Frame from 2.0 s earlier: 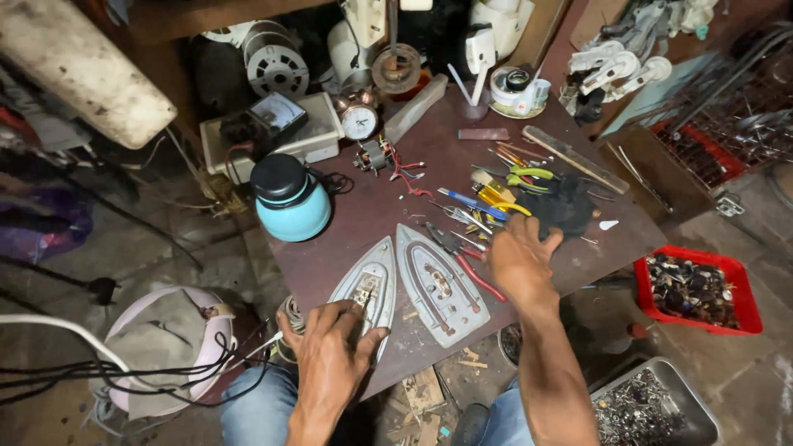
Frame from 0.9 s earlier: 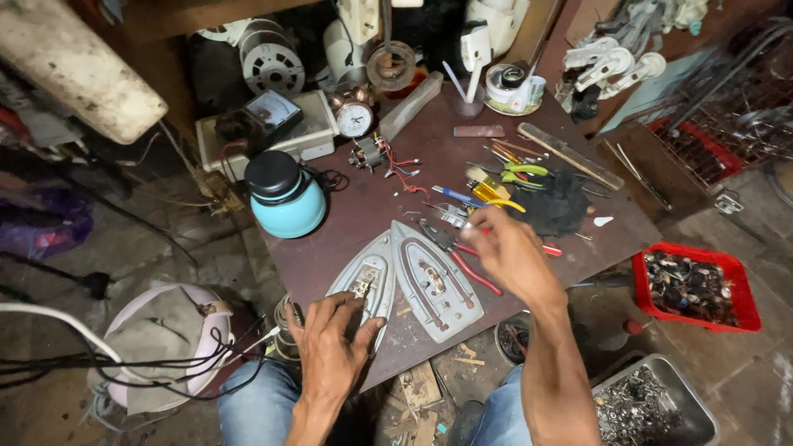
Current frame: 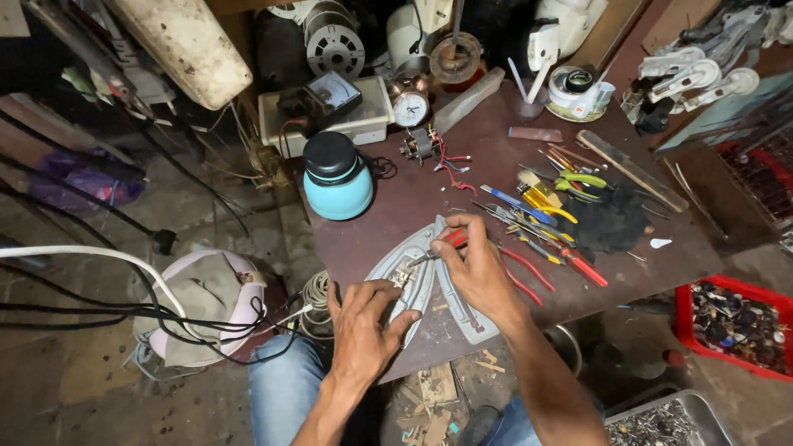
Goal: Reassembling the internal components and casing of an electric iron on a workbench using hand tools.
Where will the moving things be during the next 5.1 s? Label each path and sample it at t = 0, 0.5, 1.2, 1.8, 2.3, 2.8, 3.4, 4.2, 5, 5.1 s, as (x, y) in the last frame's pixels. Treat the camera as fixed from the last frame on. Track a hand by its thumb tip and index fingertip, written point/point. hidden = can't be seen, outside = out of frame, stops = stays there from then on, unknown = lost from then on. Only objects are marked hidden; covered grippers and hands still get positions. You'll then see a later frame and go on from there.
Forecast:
short red-handled screwdriver: (444, 245) (446, 243) (461, 242) (542, 240) (531, 255) stops
black cloth: (608, 219) (608, 219) (608, 219) (608, 219) (608, 219) (608, 219) (608, 219) (608, 219) (678, 132) (663, 142)
left hand: (420, 315)/(402, 296) (420, 314)/(402, 294) (398, 260)/(406, 251) (383, 292)/(382, 287) (399, 322)/(383, 294) (398, 317)/(383, 301) (406, 312)/(386, 302) stops
right hand: (436, 243)/(447, 224) (438, 239)/(451, 220) (443, 235)/(463, 223) (526, 245)/(545, 240) (597, 216)/(606, 210) (612, 228)/(615, 216) (583, 164)/(590, 170) (619, 230)/(623, 218) (722, 123)/(721, 124) (695, 140)/(691, 132)

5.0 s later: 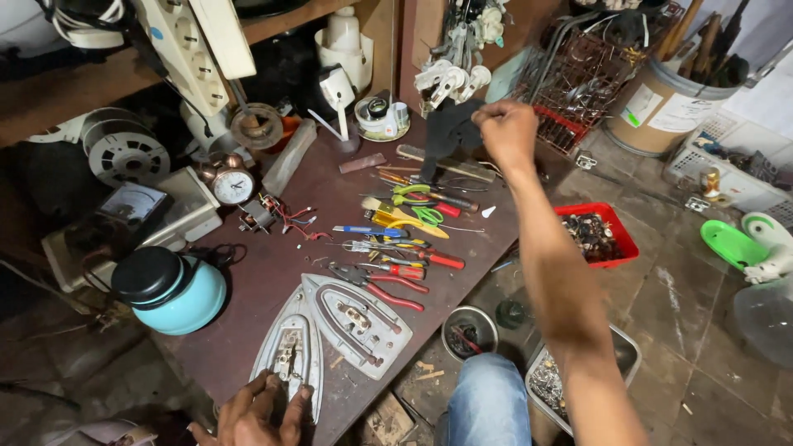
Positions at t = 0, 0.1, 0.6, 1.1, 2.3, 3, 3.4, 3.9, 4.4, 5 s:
iron soleplate with thermostat assembly: (290, 353) (289, 352) (292, 353) (291, 354) (294, 356) (291, 357) (296, 358) (304, 360) (304, 361) (300, 371)
black cloth: (450, 131) (448, 140) (430, 170) stops
left hand: (308, 389)/(286, 385) (308, 388)/(285, 385) (307, 384)/(287, 388) (304, 389)/(284, 385) (296, 402)/(281, 381) (294, 407)/(278, 388) (303, 400)/(284, 386) (279, 373)/(289, 347) (279, 367)/(287, 346) (260, 350)/(278, 320)
right hand: (475, 114)/(474, 115) (469, 130)/(463, 126) (453, 177)/(447, 174) (442, 268)/(436, 256) (415, 404)/(417, 407) (440, 373)/(430, 361) (470, 361)/(483, 354) (316, 306)/(321, 293) (324, 301)/(331, 293) (313, 307)/(323, 304)

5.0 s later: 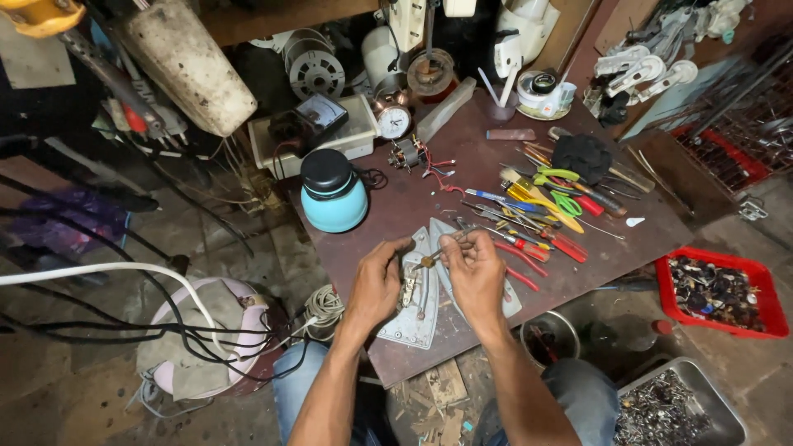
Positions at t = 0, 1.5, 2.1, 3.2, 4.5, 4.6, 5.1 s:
iron soleplate with thermostat assembly: (413, 292) (435, 294) stops
thin metal driver tool: (434, 258) (447, 256) (449, 249) (453, 254) (460, 257) (461, 258) (464, 263)
yellow and black pliers: (519, 223) (519, 223) (519, 223) (571, 157) (532, 280) (524, 289) (536, 285)
left hand: (392, 260)/(414, 241) (436, 260)/(448, 260) (439, 260)/(450, 261) (441, 260)/(452, 261) (445, 265)/(455, 264) stops
right hand: (447, 240)/(455, 242) (507, 255)/(507, 249) (536, 220)/(526, 210) (582, 175)/(585, 158) (516, 298)/(524, 271) (509, 304)/(518, 271) (516, 297)/(527, 267)

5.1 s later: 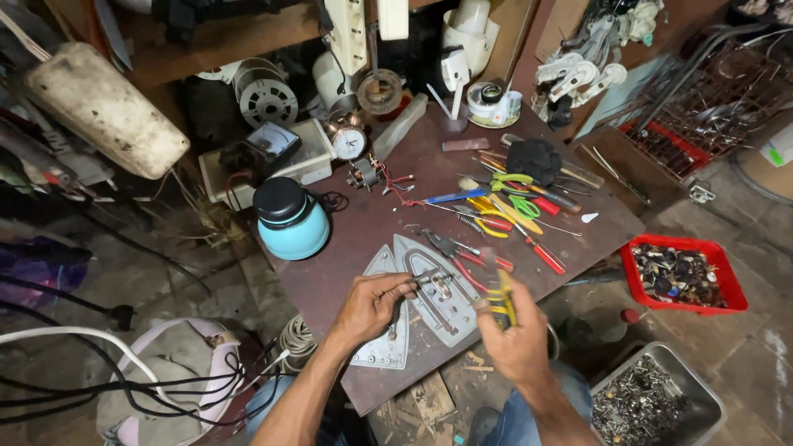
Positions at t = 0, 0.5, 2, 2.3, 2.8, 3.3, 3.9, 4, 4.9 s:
thin metal driver tool: (426, 280) (426, 282) (365, 251) (373, 252) (397, 274) (411, 282) (362, 268) (357, 254) (384, 245)
yellow and black pliers: (498, 294) (489, 293) (493, 307) (491, 307) (485, 305) (479, 306) (467, 310) stops
left hand: (409, 284)/(418, 283) (410, 285)/(418, 291) (374, 266)/(388, 265) (379, 268)/(390, 263) (395, 278)/(402, 273) (396, 291)/(404, 281) (365, 274)/(373, 264) (371, 271)/(377, 260) (387, 265)/(394, 257)
right hand: (481, 308)/(489, 277) (479, 308)/(488, 296) (481, 326)/(484, 309) (479, 324)/(482, 307) (473, 323)/(478, 307) (470, 322)/(473, 302) (466, 335)/(470, 307) stops

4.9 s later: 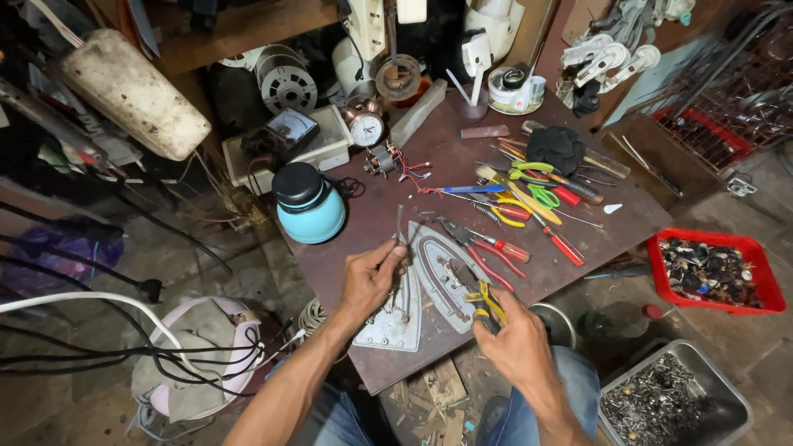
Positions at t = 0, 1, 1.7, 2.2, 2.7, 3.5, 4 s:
long red-handled screwdriver: (559, 242) (559, 242) (559, 242) (559, 242) (559, 242) (559, 242) (550, 222)
thin metal driver tool: (399, 232) (426, 245) (421, 249) (429, 250) (420, 241) (367, 247) (439, 225)
yellow and black pliers: (481, 299) (470, 233) (460, 244) (473, 250) (505, 234) (497, 219) (507, 239)
left hand: (402, 252)/(408, 243) (410, 261)/(414, 256) (412, 263)/(413, 274) (412, 264)/(418, 258) (411, 263)/(413, 256) (364, 253)/(368, 250) (442, 238)/(432, 251)
right hand: (477, 322)/(482, 296) (475, 260)/(474, 231) (480, 255)/(486, 234) (468, 288)/(470, 266) (494, 265)/(505, 243) (497, 241)/(505, 224) (547, 222)/(547, 213)

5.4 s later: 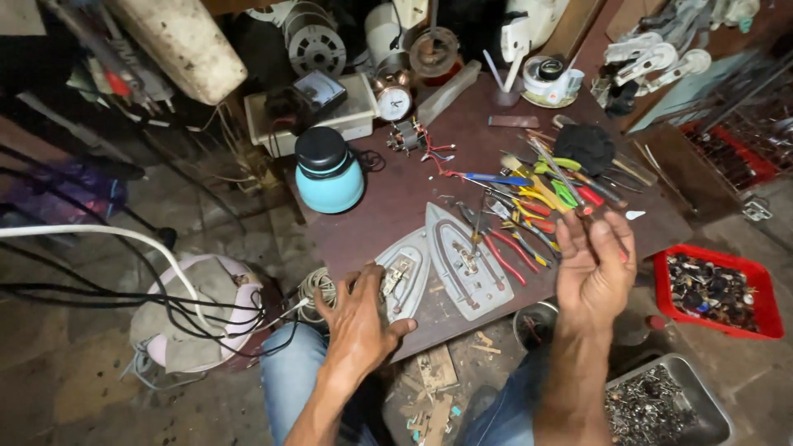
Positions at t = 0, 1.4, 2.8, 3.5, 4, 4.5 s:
long red-handled screwdriver: (579, 201) (421, 221) (410, 185) (409, 222) (427, 242) (443, 261)
right hand: (595, 227)/(608, 216) (426, 239)/(434, 212) (438, 213)/(432, 226) (431, 209)/(421, 214) (428, 224)/(426, 238) (433, 241)/(460, 196)

